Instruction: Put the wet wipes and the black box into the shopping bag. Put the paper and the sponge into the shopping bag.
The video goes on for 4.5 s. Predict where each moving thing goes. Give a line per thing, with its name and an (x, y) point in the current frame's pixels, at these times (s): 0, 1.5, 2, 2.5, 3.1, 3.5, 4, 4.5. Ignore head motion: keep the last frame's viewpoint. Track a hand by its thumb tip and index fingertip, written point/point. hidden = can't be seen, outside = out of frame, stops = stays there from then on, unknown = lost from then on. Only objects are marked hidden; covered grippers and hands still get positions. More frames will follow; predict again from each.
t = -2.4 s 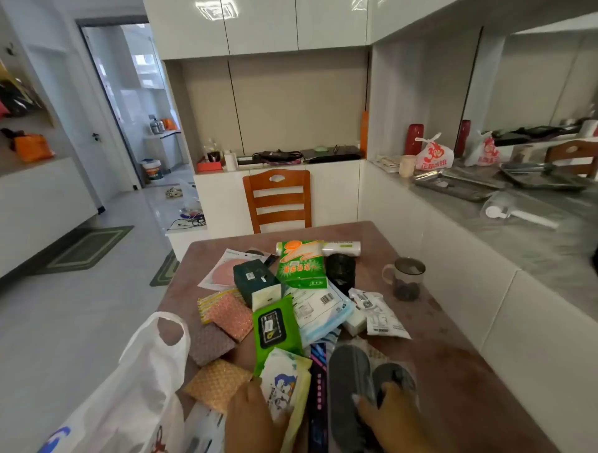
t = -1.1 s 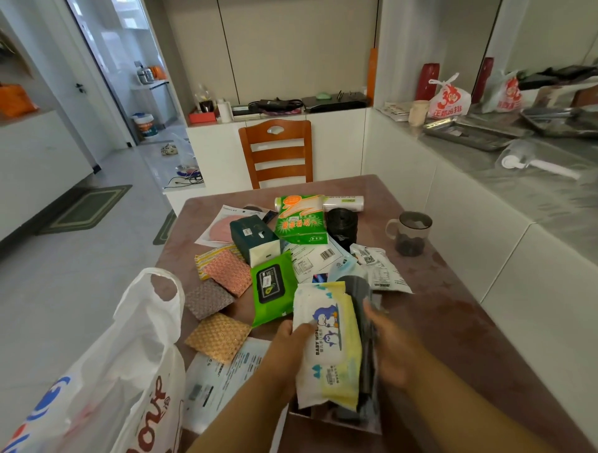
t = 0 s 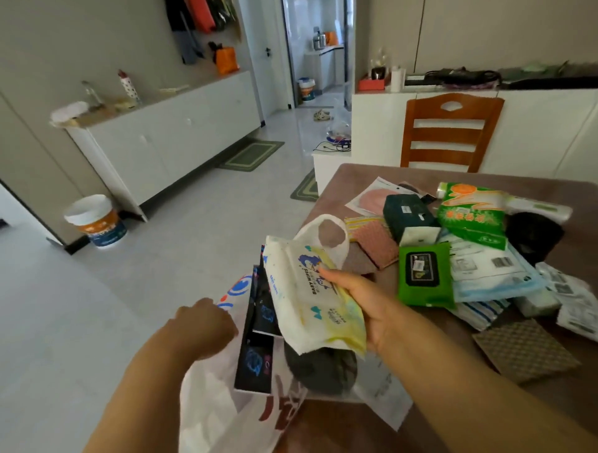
white plastic shopping bag: (238, 392) (268, 311) (255, 308) (255, 308) (255, 308) (255, 308) (255, 308) (258, 313)
yellow and white wet wipes pack: (313, 294) (258, 338) stops
long black box: (259, 332) hidden (272, 293) (272, 293) (272, 293) (272, 293) (272, 293) hidden
pack of dark insoles: (322, 364) hidden (293, 315) (293, 315) (293, 315) (293, 315) (293, 315) hidden
flat white paper packet: (383, 388) (370, 363) (432, 372) (483, 357) (444, 286) (436, 298) (445, 327) (346, 306)
orange sponge: (360, 298) (360, 298) (360, 298) (365, 291) (421, 271) (420, 270) (442, 285) (337, 276)
left hand: (224, 331)/(221, 328) (337, 289)/(340, 315) unknown
right hand: (315, 279)/(302, 286) (381, 342)/(409, 324) (458, 350)/(449, 332) (495, 328)/(487, 322) (466, 270)/(470, 281) (427, 257)/(441, 272) (459, 283)/(438, 283) (341, 274)/(343, 281)

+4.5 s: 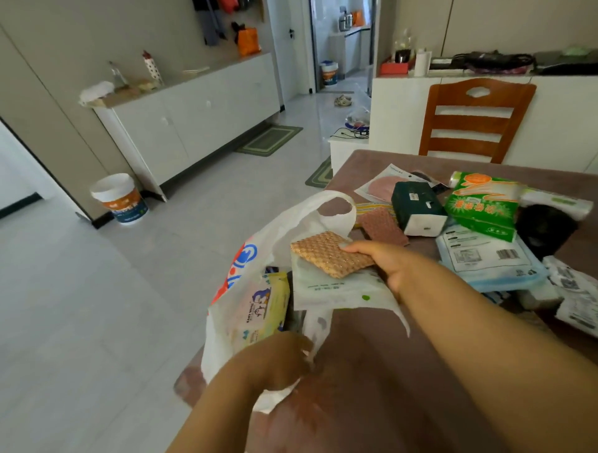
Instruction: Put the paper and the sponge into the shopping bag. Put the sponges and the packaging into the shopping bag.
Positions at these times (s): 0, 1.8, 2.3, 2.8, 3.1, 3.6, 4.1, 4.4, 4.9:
white plastic shopping bag: (262, 290) (249, 284) stops
flat white paper packet: (341, 285) (252, 293) stops
orange sponge: (333, 254) (291, 254) stops
pink sponge: (383, 227) (383, 227) (381, 232) (385, 241) (390, 242) (439, 307) (436, 317) (462, 284) (416, 262)
yellow striped sponge: (369, 210) (369, 210) (369, 210) (366, 216) (382, 212) (420, 270) (426, 273) (470, 268) (421, 250)
grey-purple sponge: hidden hidden hidden (351, 244) (361, 252) hidden hidden hidden hidden
beige-brown sponge: (518, 320) (518, 320) hidden hidden hidden (516, 331) (562, 331) (548, 308) (495, 268)
left hand: (312, 363)/(313, 349) (381, 233)/(383, 239) unknown
right hand: (336, 252)/(337, 259) (405, 235)/(400, 244) (382, 213)/(379, 201) (379, 232)/(384, 207) (385, 224)/(406, 207) (504, 307)/(538, 307) (527, 319)/(527, 314) (493, 281)/(501, 283) (510, 262)/(524, 260)

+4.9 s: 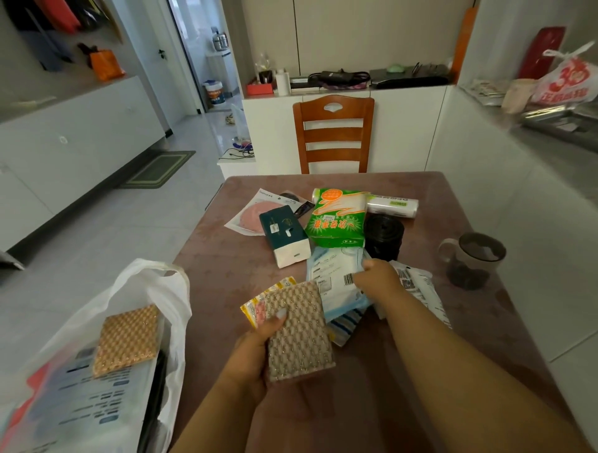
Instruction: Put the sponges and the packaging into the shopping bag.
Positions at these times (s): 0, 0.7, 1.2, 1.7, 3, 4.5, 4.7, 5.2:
white plastic shopping bag: (98, 369) (98, 369) (98, 369) (149, 415) (154, 431) (123, 448) (131, 435) (130, 438)
pink sponge: (263, 313) (279, 393) outside outside outside outside stops
yellow striped sponge: (262, 301) (292, 332) (65, 403) outside outside outside stops
beige-brown sponge: (297, 331) (317, 382) outside outside outside outside outside outside
light blue and white packet: (336, 280) (302, 367) (136, 429) outside (56, 400) outside stops
left hand: (291, 319)/(296, 321) (304, 331)/(306, 354) (61, 352)/(137, 363) outside outside outside outside outside
right hand: (356, 281)/(362, 279) (310, 348)/(315, 334) (207, 371)/(205, 355) (78, 394)/(92, 389) (63, 400)/(104, 408) (57, 365)/(84, 348) (131, 303)/(186, 245) (34, 391)/(100, 339)

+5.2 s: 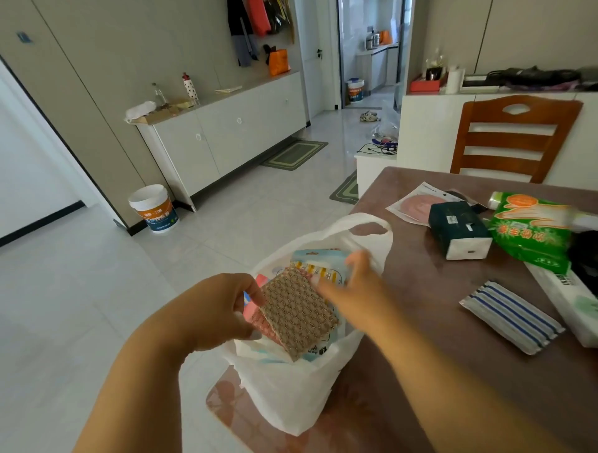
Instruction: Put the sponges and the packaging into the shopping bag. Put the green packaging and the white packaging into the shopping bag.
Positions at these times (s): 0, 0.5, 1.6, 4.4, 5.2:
white plastic shopping bag: (299, 350) (295, 345) (297, 339) (334, 268) (334, 268)
beige-brown sponge: (295, 311) (287, 291) (272, 291) stops
blue striped sponge: (512, 317) (512, 317) (512, 317) (497, 311) (512, 309)
green pack of gloves: (531, 230) (531, 230) (531, 230) (531, 230) (535, 267)
left hand: (266, 326)/(270, 301) (263, 319)/(265, 279) (262, 294)/(265, 281) (505, 290)/(483, 304) (469, 254)/(522, 275)
right hand: (314, 276)/(342, 259) (299, 269)/(311, 264) (355, 247)/(386, 234) (537, 277)/(532, 282) (573, 300)/(570, 299)

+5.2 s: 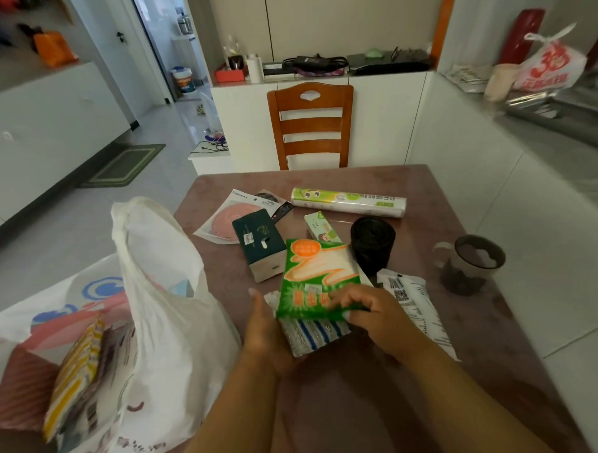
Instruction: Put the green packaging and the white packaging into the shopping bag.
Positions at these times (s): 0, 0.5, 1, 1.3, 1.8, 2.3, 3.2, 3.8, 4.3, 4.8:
white plastic shopping bag: (136, 341) (136, 341) (136, 341) (136, 341) (136, 341) (136, 341) (161, 354) (173, 338) (223, 305) (277, 328)
blue striped sponge: (311, 329) (272, 333) (279, 347) hidden hidden hidden hidden hidden hidden hidden
green pack of gloves: (318, 278) (329, 345) (328, 376) (340, 412) outside hidden (14, 425) hidden hidden outside
small white printed packet: (418, 308) (404, 306) (355, 368) (375, 396) outside hidden (65, 386) hidden hidden (230, 402)
left hand: (255, 289)/(310, 291) (320, 356)/(315, 348) (320, 368)/(323, 358) (318, 388)/(324, 381) outside outside outside outside outside outside/(64, 196)
right hand: (343, 314)/(340, 317) (397, 299)/(424, 304) (353, 329)/(358, 346) (379, 369)/(348, 368) unknown

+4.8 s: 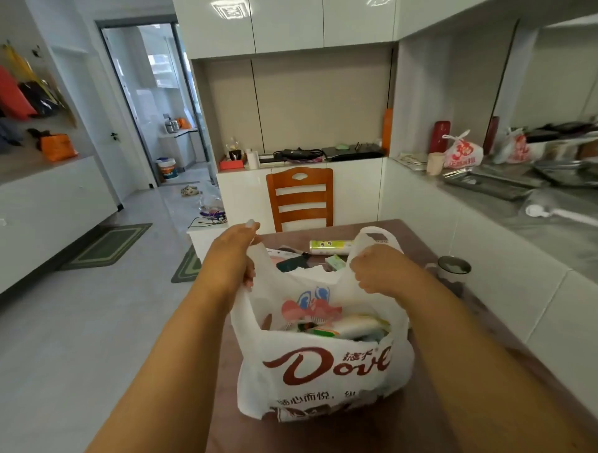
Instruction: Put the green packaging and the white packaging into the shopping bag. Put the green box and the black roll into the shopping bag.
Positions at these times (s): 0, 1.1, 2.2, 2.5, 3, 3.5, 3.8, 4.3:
white plastic shopping bag: (322, 346) (255, 362) (196, 382) stops
dark green tissue box: (292, 263) (292, 263) (292, 263) (292, 263) (305, 267) (350, 242) (417, 232) (254, 274)
black roll of bags: (382, 271) (382, 271) (382, 271) (382, 271) (377, 263) (393, 243) (442, 235) (372, 240)
left hand: (249, 220)/(260, 226) (146, 239)/(157, 237) (394, 286)/(398, 283) (369, 288)/(378, 292) (322, 274)/(288, 275) (369, 249)/(338, 257) (441, 251)/(380, 239) (274, 292)/(225, 298)
right hand: (356, 263)/(354, 270) (269, 226)/(252, 200) (390, 275)/(391, 277) (379, 310)/(388, 300) (368, 272)/(374, 250) (385, 238)/(405, 224) (436, 217)/(447, 208) (372, 214)/(386, 202)

